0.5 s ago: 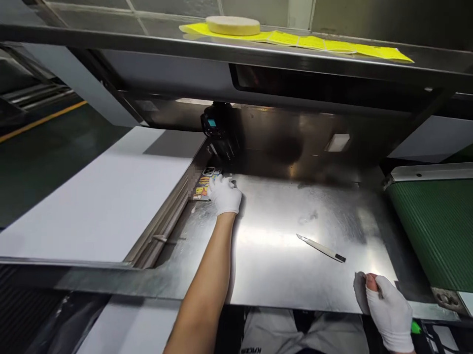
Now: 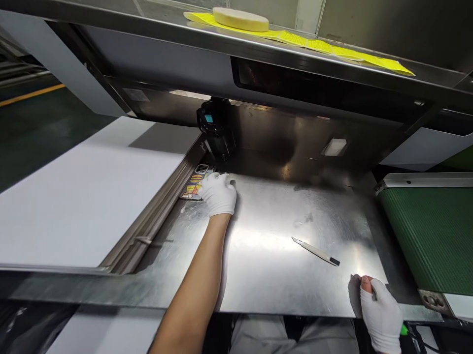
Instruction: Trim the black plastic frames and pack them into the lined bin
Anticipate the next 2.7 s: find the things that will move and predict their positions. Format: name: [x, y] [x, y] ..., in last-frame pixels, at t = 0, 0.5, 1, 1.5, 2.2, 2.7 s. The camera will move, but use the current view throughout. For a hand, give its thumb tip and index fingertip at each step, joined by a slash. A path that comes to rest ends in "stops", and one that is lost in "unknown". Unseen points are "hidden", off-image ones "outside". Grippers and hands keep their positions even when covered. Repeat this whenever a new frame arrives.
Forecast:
left hand: [226, 183]/[228, 179] [227, 182]/[227, 170] [228, 179]/[217, 168] [259, 191]/[253, 197] [249, 183]/[246, 189] [244, 186]/[243, 183]

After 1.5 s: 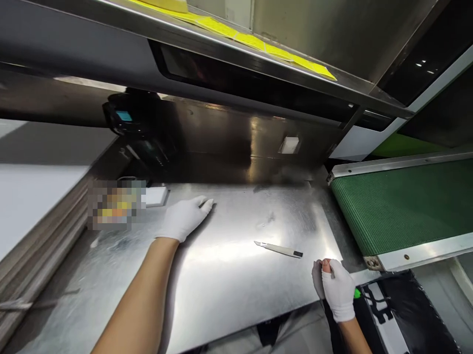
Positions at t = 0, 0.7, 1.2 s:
left hand: [211, 201]/[206, 210] [198, 195]/[195, 202] [192, 199]/[191, 196]

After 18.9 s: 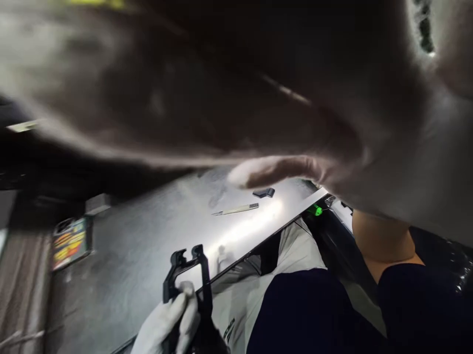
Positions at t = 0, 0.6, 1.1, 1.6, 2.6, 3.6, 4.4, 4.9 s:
trimming knife: [236, 209] [236, 209] [236, 209] [237, 216] [271, 307] [271, 304] [252, 307] [279, 335]
black plastic frame: [189, 293] [190, 312] [191, 328] [223, 340] [261, 289] [257, 293] [227, 326] [247, 343]

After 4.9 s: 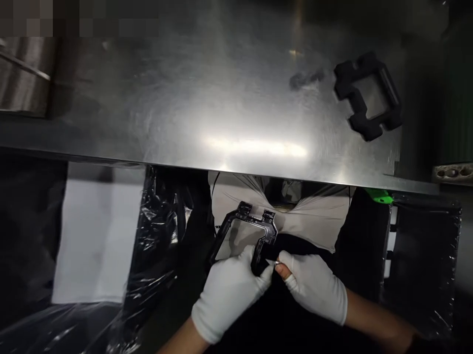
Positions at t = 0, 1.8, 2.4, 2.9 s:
trimming knife: [276, 265] [338, 175] [247, 144] [231, 153]
black plastic frame: [241, 241] [114, 208] [160, 106] hidden
left hand: [267, 262]/[255, 258] [64, 164]/[118, 243] [156, 84]/[156, 140] unknown
right hand: [277, 265]/[282, 272] [339, 180]/[328, 178] [256, 149]/[248, 131] [236, 149]/[241, 151]

